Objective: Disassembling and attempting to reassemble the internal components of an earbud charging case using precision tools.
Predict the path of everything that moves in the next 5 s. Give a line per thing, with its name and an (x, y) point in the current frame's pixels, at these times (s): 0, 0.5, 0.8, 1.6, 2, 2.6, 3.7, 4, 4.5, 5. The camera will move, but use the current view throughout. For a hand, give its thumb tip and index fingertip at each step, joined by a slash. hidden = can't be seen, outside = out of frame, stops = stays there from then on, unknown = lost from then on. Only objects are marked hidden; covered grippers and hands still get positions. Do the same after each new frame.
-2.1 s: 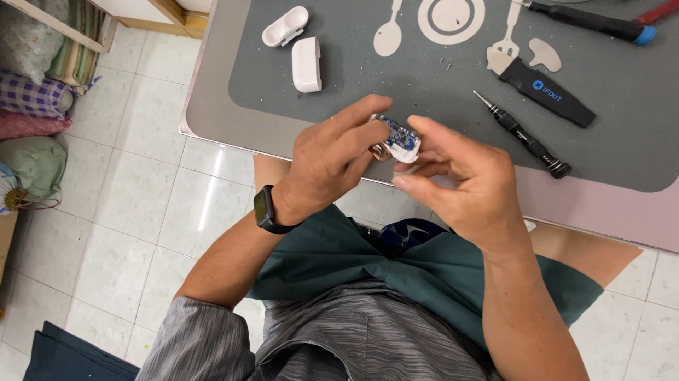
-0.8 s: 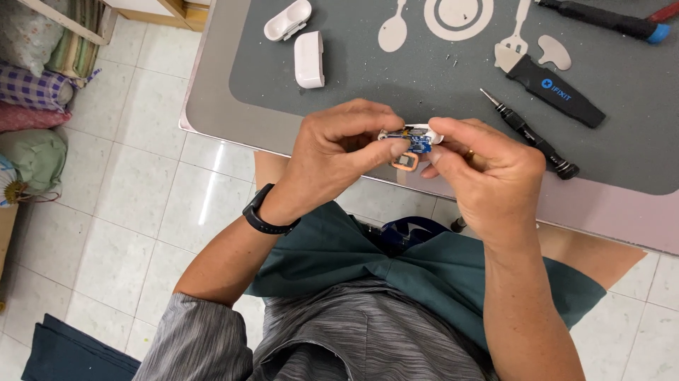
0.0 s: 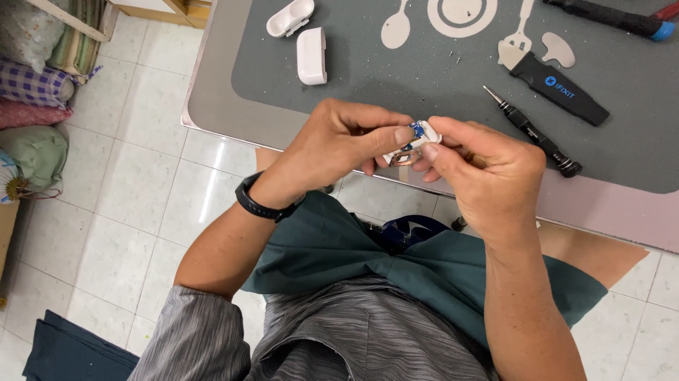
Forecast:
earbud case inner assembly with blue circuit board and copper coil: (414, 141) (415, 140) (411, 139) (398, 125) (395, 118) (396, 118) (405, 117) stops
black precision screwdriver with silver rings: (534, 133) (534, 133) (534, 133) (534, 133) (534, 133) (534, 133) (534, 133) (537, 128) (589, 108) (527, 71)
left hand: (407, 134)/(420, 129) (407, 137)/(418, 125) (406, 142)/(415, 129) (405, 123)/(414, 131) (372, 114)/(396, 93) (370, 126)/(380, 105) (358, 116)/(397, 109) (353, 123)/(394, 111) (360, 119)/(394, 111) (371, 122)/(393, 110)
right hand: (425, 147)/(431, 121) (424, 147)/(429, 123) (427, 147)/(426, 124) (422, 122)/(412, 121) (424, 117)/(410, 123) (425, 117)/(417, 110) (520, 146)/(550, 132) (540, 139)/(548, 134) (587, 93)/(595, 98) (550, 60)/(561, 47)

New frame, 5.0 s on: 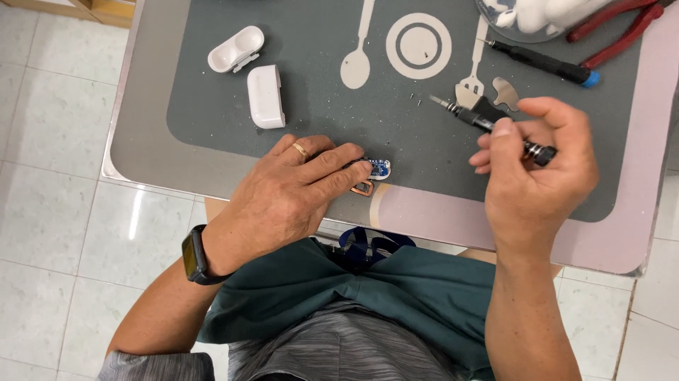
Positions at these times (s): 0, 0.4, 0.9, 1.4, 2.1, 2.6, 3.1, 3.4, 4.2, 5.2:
black precision screwdriver with silver rings: (491, 128) (479, 129) (479, 173) (465, 195) (461, 197) (458, 199) (459, 200) (459, 200) (485, 207) (457, 200)
left hand: (341, 175)/(365, 164) (340, 173)/(366, 165) (330, 166)/(363, 167) (337, 168)/(366, 165) (345, 178)/(367, 168) (370, 182)/(372, 174) (369, 171)/(374, 166) (373, 175)/(386, 173) (371, 183)/(387, 178) (367, 182)/(382, 174)
right hand: (511, 120)/(521, 109) (494, 124)/(503, 107) (494, 172)/(513, 157) (478, 193)/(496, 171) (471, 192)/(485, 172) (467, 196)/(484, 172) (465, 197)/(486, 172) (465, 197)/(485, 172) (502, 192)/(523, 175) (478, 186)/(472, 173)

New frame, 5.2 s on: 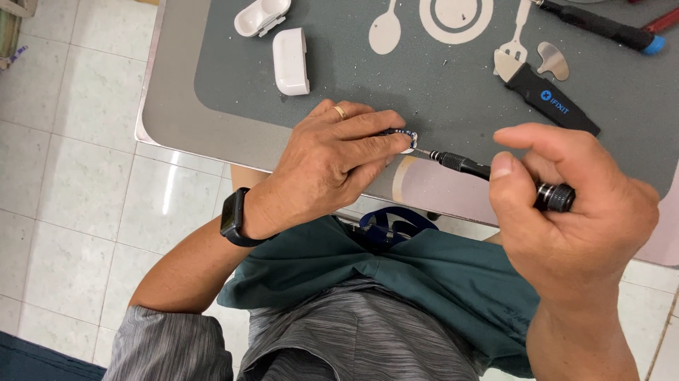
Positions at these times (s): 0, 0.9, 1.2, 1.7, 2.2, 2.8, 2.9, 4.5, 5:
earbud case inner assembly with blue circuit board and copper coil: (400, 137) (399, 139) (398, 139) (404, 144) (399, 145) (396, 151) (403, 144) (387, 154) hidden
black precision screwdriver with silver rings: (488, 173) (479, 155) (472, 154) (437, 148) (417, 143) hidden hidden hidden hidden
left hand: (391, 150)/(407, 141) (387, 150)/(407, 145) (384, 152)/(407, 145) (383, 148)/(406, 143) (385, 145)/(401, 135) (385, 147)/(409, 133) (384, 145)/(405, 135) (382, 137)/(394, 140) (386, 141)/(405, 125)
right hand: (514, 155)/(508, 139) (469, 128)/(480, 167) (477, 142)/(474, 169) (460, 154)/(498, 175) (434, 151)/(488, 157) (507, 148)/(484, 172) (510, 147)/(486, 174) (508, 131)/(598, 148) unknown

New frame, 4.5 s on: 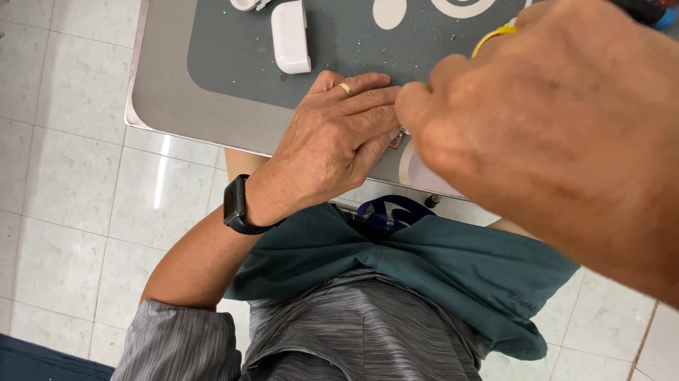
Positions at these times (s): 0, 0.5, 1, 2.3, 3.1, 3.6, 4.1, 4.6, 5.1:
earbud case inner assembly with blue circuit board and copper coil: (398, 137) hidden hidden (398, 122) (404, 112) (390, 110) (392, 115) (395, 119) (399, 116)
black precision screwdriver with silver rings: hidden hidden hidden hidden hidden hidden (677, 133) (592, 81) (564, 24)
left hand: (393, 119)/(405, 122) (398, 123)/(417, 107) (396, 118)/(412, 108) (392, 133)/(404, 95) (382, 124)/(388, 100) (378, 121)/(378, 88) (376, 123)/(376, 115) (375, 127)/(374, 124) (378, 123)/(376, 122)

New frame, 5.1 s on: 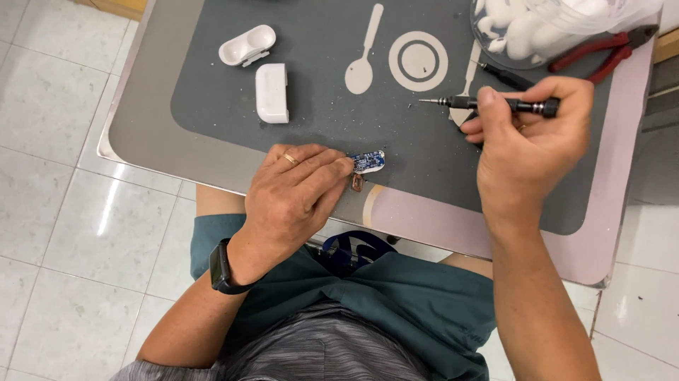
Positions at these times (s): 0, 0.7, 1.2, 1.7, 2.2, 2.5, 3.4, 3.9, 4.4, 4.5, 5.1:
earbud case inner assembly with blue circuit board and copper coil: (366, 163) (367, 164) (369, 163) (368, 163) (369, 164) (369, 164) (369, 164) (370, 164) (354, 181) (355, 178) (352, 183)
black precision screwdriver with silver rings: (491, 104) (478, 108) (431, 178) (425, 180) (419, 185) (419, 187) (421, 191) (423, 191) (378, 158) (371, 158) (372, 161)
right hand: (490, 89)/(530, 100) (482, 91)/(514, 97) (441, 167)/(482, 153) (427, 171)/(470, 156) (421, 178)/(463, 165) (420, 179)/(462, 168) (425, 183)/(461, 175) (413, 183)/(445, 172) (352, 158)/(358, 132) (370, 161)/(339, 120) (347, 165)/(373, 141)

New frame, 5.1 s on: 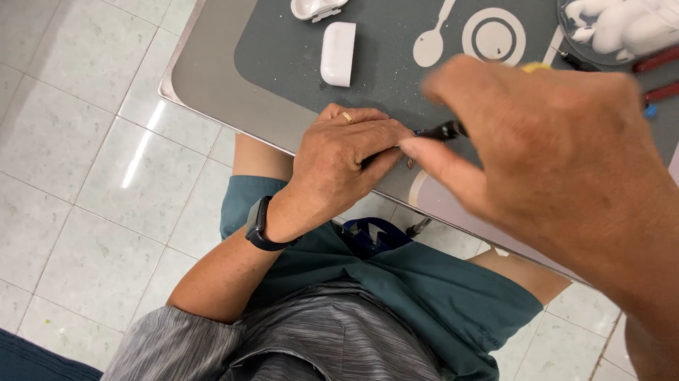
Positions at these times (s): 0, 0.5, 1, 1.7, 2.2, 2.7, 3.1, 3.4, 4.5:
black precision screwdriver with silver rings: (446, 131) (428, 135) (436, 135) (432, 138) (437, 136) (448, 139) (433, 135) (439, 135) (441, 137)
left hand: (398, 145)/(409, 139) (395, 141)/(399, 148) (395, 142)/(401, 143) (392, 141)/(396, 150) (393, 140)/(399, 147) (392, 140)/(402, 145) (394, 140)/(395, 149) (391, 140)/(397, 149) (394, 142)/(403, 144)
right hand: (415, 134)/(453, 109) (385, 118)/(392, 94) (397, 124)/(394, 91) (419, 126)/(389, 90) (436, 130)/(397, 93) (430, 112)/(424, 117) (414, 121)/(402, 84) (415, 119)/(407, 92) (434, 134)/(425, 98)

